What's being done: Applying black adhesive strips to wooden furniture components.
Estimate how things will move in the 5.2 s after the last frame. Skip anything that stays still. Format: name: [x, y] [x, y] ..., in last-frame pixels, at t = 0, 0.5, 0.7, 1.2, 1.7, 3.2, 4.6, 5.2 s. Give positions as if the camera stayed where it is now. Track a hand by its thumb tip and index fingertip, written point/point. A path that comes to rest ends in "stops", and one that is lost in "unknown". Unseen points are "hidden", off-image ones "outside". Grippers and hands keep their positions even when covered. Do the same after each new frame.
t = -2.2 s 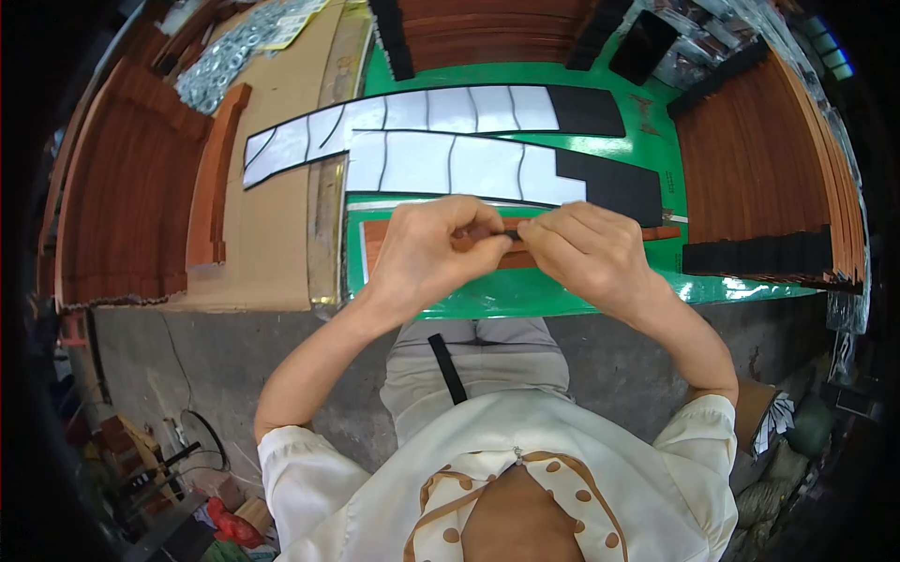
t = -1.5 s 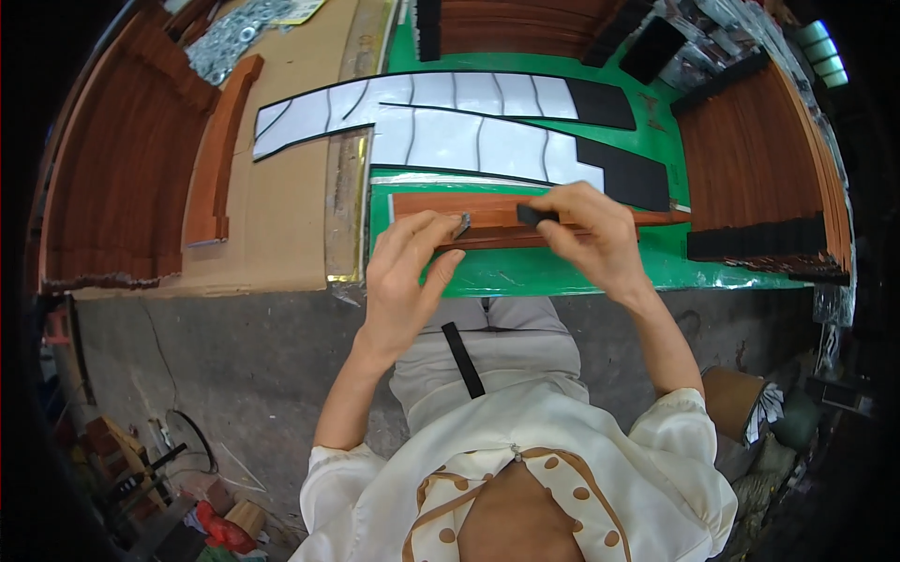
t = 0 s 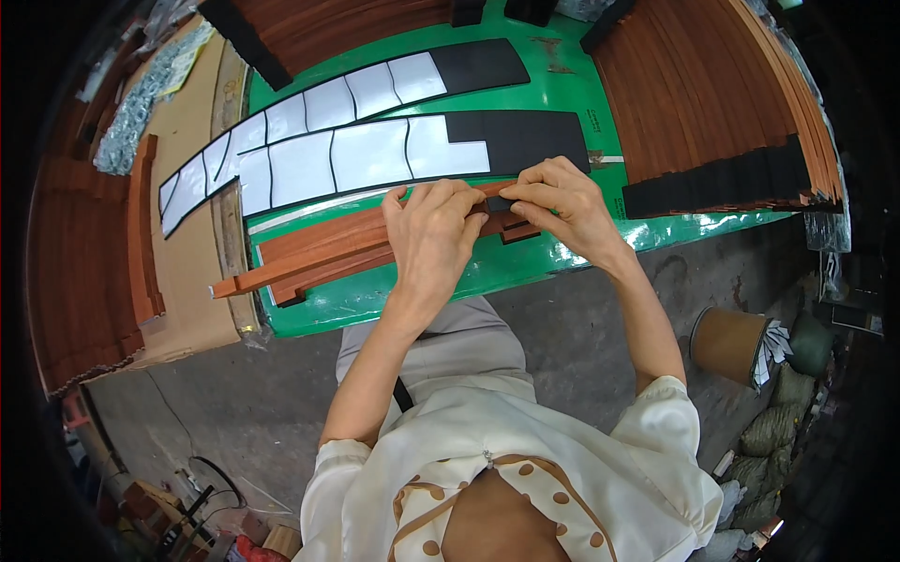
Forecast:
reddish-brown wooden slat: [373, 236] [371, 237] [371, 237] [370, 239] [371, 240] [382, 233] [407, 232] [407, 232]
black adhesive strip: [499, 204] [495, 205] [496, 203] [494, 204] [495, 206] [518, 199] [504, 198] [504, 198]
left hand: [480, 216]/[477, 199] [479, 215]/[475, 200] [480, 216]/[476, 200] [481, 217]/[476, 198] [483, 215]/[478, 200] [485, 225]/[502, 202] [410, 156]/[419, 119] [411, 157]/[420, 119]

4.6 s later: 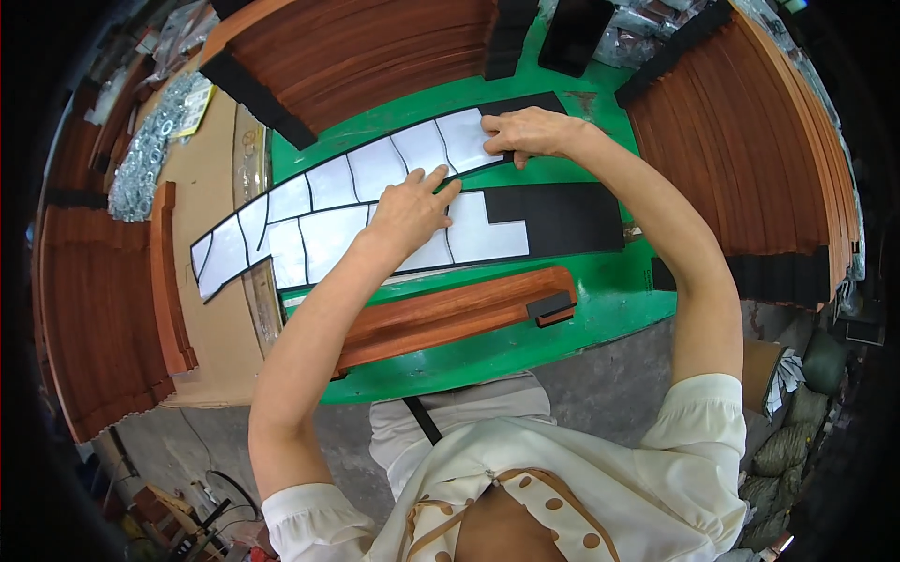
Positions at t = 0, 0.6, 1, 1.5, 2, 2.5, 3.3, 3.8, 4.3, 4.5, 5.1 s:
reddish-brown wooden slat: [447, 312] [447, 312] [447, 312] [447, 312] [447, 312] [447, 312] [447, 312] [476, 307] [472, 314] [468, 317] [460, 325]
black adhesive strip: hidden hidden [514, 151] [533, 145] [471, 283] [374, 379] [371, 382] [355, 349] stops
left hand: [445, 225]/[454, 185] [447, 226]/[455, 185] [447, 226]/[455, 184] [444, 212]/[452, 175] [452, 317]/[446, 314] [348, 416]/[344, 414] [281, 374]/[264, 355] [336, 378]/[317, 357] stops
right hand: [521, 158]/[501, 151] [524, 160]/[499, 147] [523, 165]/[507, 142] [517, 163]/[521, 151] [477, 314]/[477, 293] [403, 430]/[370, 422] [372, 407]/[350, 401] [354, 381]/[333, 364] [352, 382]/[327, 367] stops

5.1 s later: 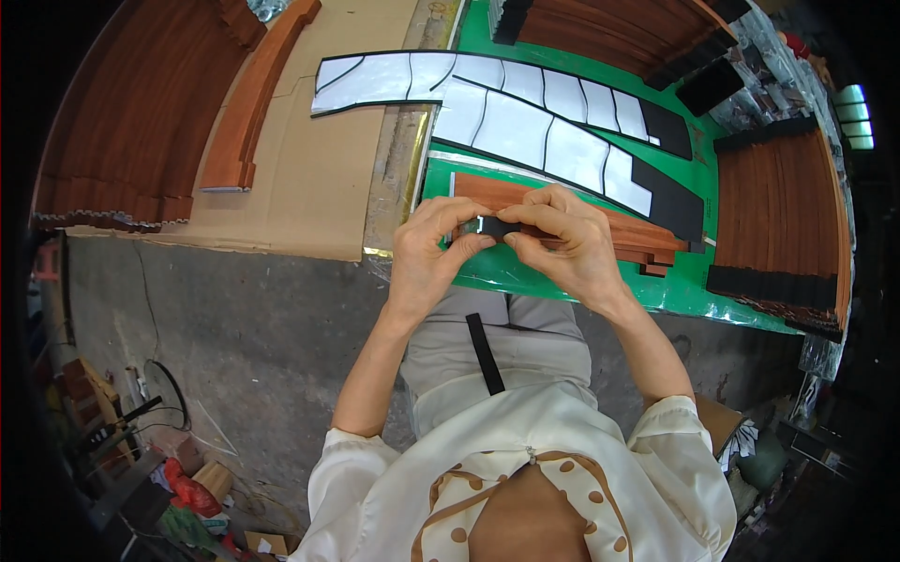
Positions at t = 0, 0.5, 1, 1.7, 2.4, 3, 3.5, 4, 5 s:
reddish-brown wooden slat: [619, 235] [626, 234] [603, 236] [581, 223] [578, 216] stops
reddish-brown wooden slat: [250, 93] [250, 93] [250, 93] [250, 93] [263, 86] [313, 76] [586, 229] [580, 236] [580, 236]
black adhesive strip: [499, 226] [494, 216] [464, 213] [466, 244] hidden hidden hidden hidden hidden
left hand: [490, 240]/[486, 213] [485, 232]/[478, 203] [470, 231]/[489, 216] [443, 225]/[438, 204] [253, 166]/[212, 137] [231, 191]/[258, 174] [526, 254]/[523, 221] [510, 183]/[519, 126] [510, 177]/[533, 177]
right hand: [516, 241]/[505, 216] [523, 238]/[520, 205] [519, 242]/[511, 220] [683, 259]/[679, 242] [693, 264]/[693, 251] [648, 248]/[651, 235] [621, 253]/[630, 236] [655, 193]/[658, 172] [630, 181]/[634, 178]

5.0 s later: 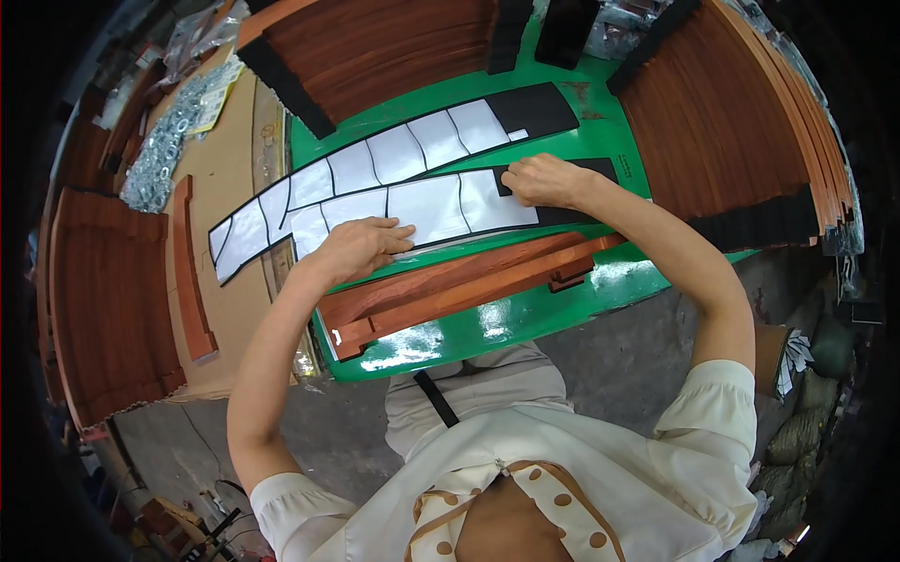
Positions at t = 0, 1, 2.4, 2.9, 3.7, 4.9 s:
black adhesive strip: [506, 190] [539, 174] [589, 294] [605, 252] [580, 247] [576, 247]
left hand: [386, 258]/[409, 245] [388, 221]/[393, 196] [586, 302]/[586, 266] [548, 281]/[554, 253] [583, 267]/[575, 249] [583, 261]/[578, 244]
right hand: [514, 190]/[520, 183] [571, 163]/[558, 179] [633, 311]/[631, 289] [630, 266]/[632, 245] [611, 255]/[604, 239] [608, 257]/[604, 239]

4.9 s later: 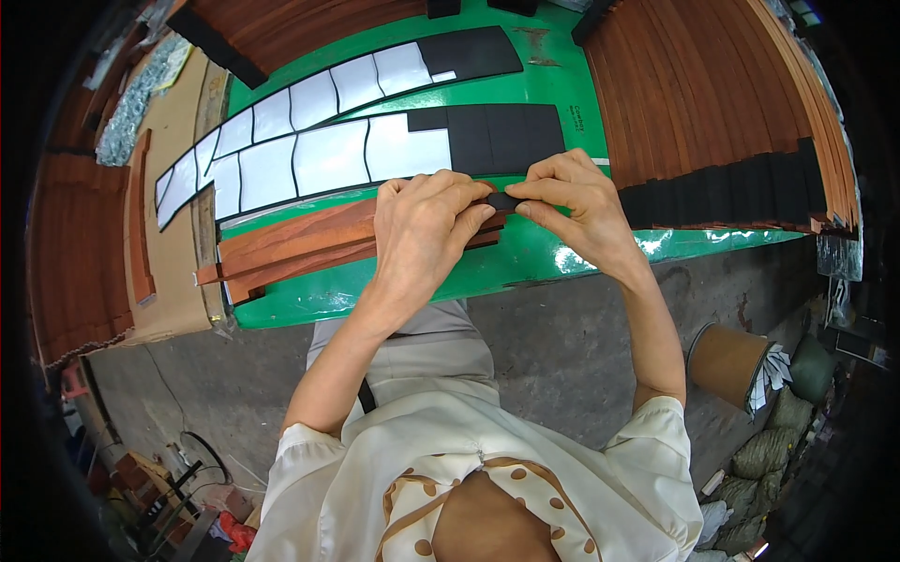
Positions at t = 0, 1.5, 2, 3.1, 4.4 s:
reddish-brown wooden slat: [368, 239] [368, 239] [368, 242] [349, 236] [349, 236]
left hand: [485, 214]/[481, 192] [484, 212]/[481, 200] [483, 215]/[490, 197] [198, 321]/[187, 310] [207, 297]/[205, 287]
right hand: [523, 212]/[517, 189] [535, 212]/[538, 185] [531, 190]/[544, 161] [466, 74]/[459, 71] [479, 57]/[478, 53]

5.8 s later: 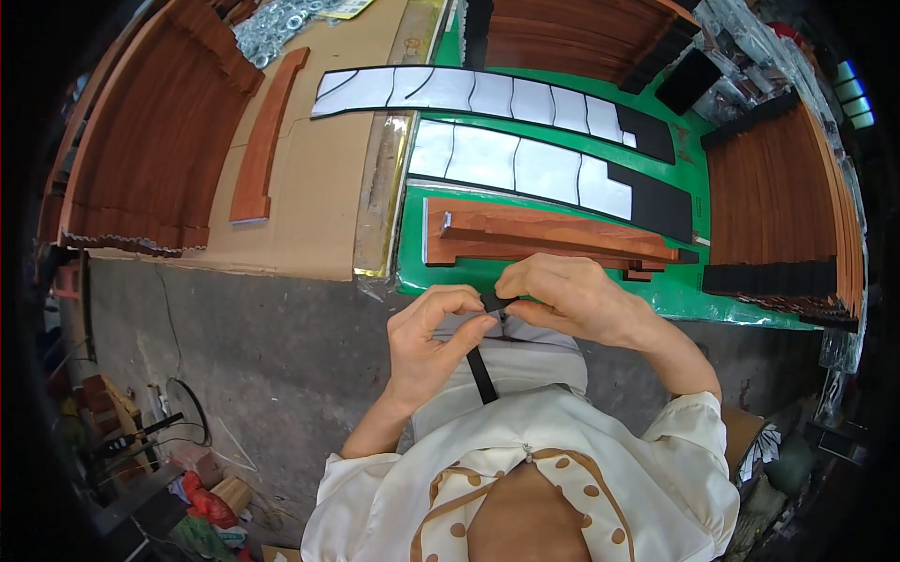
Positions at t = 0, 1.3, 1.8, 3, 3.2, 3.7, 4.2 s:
reddish-brown wooden slat: [565, 237] [600, 241] [597, 240] [563, 239] [558, 240] [547, 232] [547, 232]
black adhesive strip: [496, 301] [473, 224] [471, 225] [445, 262] stops
left hand: [493, 327]/[480, 304] [457, 235]/[448, 213] [457, 235]/[449, 213] [422, 228]/[428, 228] [423, 245]/[424, 237] [286, 206]/[265, 184] [245, 236]/[260, 212]
right hand: [514, 315]/[511, 295] [485, 238]/[482, 215] [482, 236]/[479, 216] [686, 245]/[684, 243] [684, 254]/[680, 244] [694, 257]/[697, 241] [655, 257]/[654, 242]

